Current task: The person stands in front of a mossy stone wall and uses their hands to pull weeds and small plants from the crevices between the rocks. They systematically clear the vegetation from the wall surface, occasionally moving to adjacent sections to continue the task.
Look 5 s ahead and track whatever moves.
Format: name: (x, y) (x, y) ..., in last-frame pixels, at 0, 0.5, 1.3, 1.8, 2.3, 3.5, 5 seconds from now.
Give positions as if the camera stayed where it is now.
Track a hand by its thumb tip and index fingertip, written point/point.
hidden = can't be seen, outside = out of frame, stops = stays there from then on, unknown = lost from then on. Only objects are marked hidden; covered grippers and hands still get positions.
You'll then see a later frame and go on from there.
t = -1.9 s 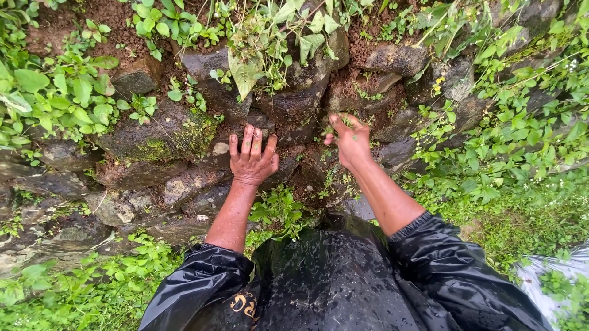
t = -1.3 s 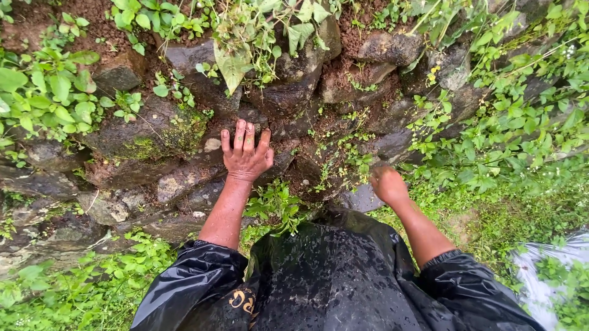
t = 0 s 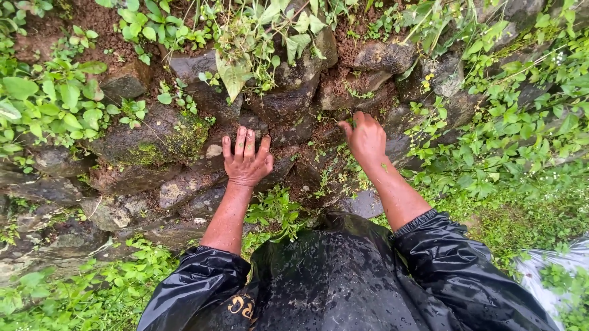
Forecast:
right hand: (338, 124)/(355, 123) (344, 168)/(350, 172) (318, 148)/(322, 151) (358, 181)/(362, 178) (360, 139)/(365, 140) (344, 166)/(344, 174) (351, 146)/(357, 144)

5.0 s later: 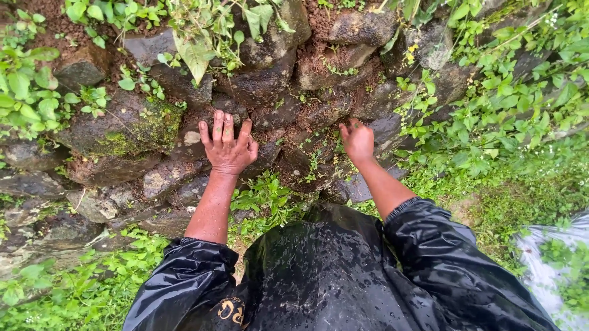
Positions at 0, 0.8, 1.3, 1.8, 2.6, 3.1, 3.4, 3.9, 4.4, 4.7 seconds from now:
small-leaved weed tuft: hidden hidden hidden hidden hidden hidden hidden (352, 148) (354, 159) (394, 175)
left hand: (245, 135)/(249, 119) (247, 135)/(250, 119) (286, 157)/(299, 145) (292, 151)/(303, 135) (290, 149)/(298, 134) (290, 149)/(298, 133) (291, 150)/(300, 134) (295, 150)/(302, 133) (350, 159)/(345, 164) (355, 162)/(361, 179)
right hand: (339, 129)/(346, 126) (329, 144)/(331, 132) (333, 140)/(333, 137) (346, 173)/(353, 175) (334, 146)/(340, 149) (353, 167)/(356, 166) (423, 223)/(426, 223) (343, 149)/(359, 155) (363, 165)/(361, 163) (397, 180)/(399, 183)

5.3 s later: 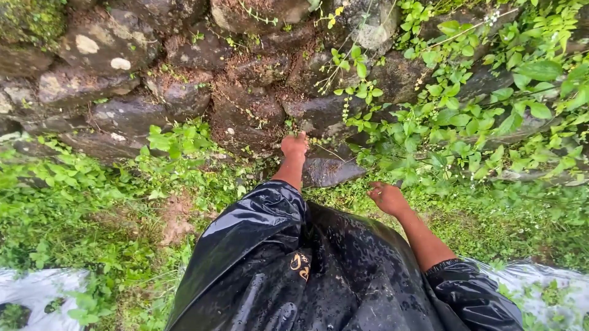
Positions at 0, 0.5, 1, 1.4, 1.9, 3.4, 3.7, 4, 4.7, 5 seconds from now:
left hand: (302, 132)/(299, 138) (286, 136)/(292, 139) (271, 180)/(271, 182) (247, 170)/(248, 153) (197, 151)/(189, 142) (188, 152)/(185, 161) (206, 144)/(209, 155) (216, 148)/(213, 152) (184, 194)/(167, 186) (172, 143)/(158, 151)
right hand: (368, 190)/(367, 185) (362, 192)/(363, 192) (314, 142)/(316, 138) (291, 133)/(302, 140) (275, 172)/(280, 173) (256, 169)/(258, 167) (266, 177)/(269, 175) (263, 176)/(266, 176) (249, 171)/(253, 171) (249, 172)/(252, 171)

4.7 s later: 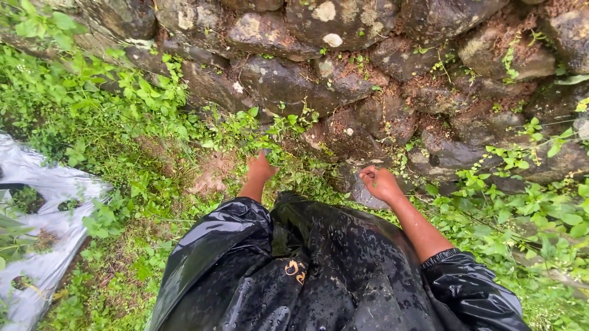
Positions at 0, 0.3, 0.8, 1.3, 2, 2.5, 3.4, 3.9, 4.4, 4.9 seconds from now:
leafy green weed stem: (286, 123) (289, 119) (298, 126) hidden hidden hidden hidden hidden hidden hidden
left hand: (279, 168)/(262, 152) (303, 121)/(277, 120) (292, 141)/(293, 129) (314, 136)/(314, 135) (297, 149)/(287, 150) (316, 114)/(308, 129) (282, 106)/(276, 114) (315, 155)/(306, 169) (328, 151)/(330, 152) (295, 189)/(290, 190)
right hand: (363, 179)/(362, 179) (363, 179)/(361, 179) (359, 180)/(358, 178) (366, 191)/(365, 192) (357, 178)/(358, 177) (357, 172)/(355, 171) (354, 179)/(353, 177) (358, 190)/(357, 190) (387, 200)/(383, 199) (400, 156)/(407, 164)

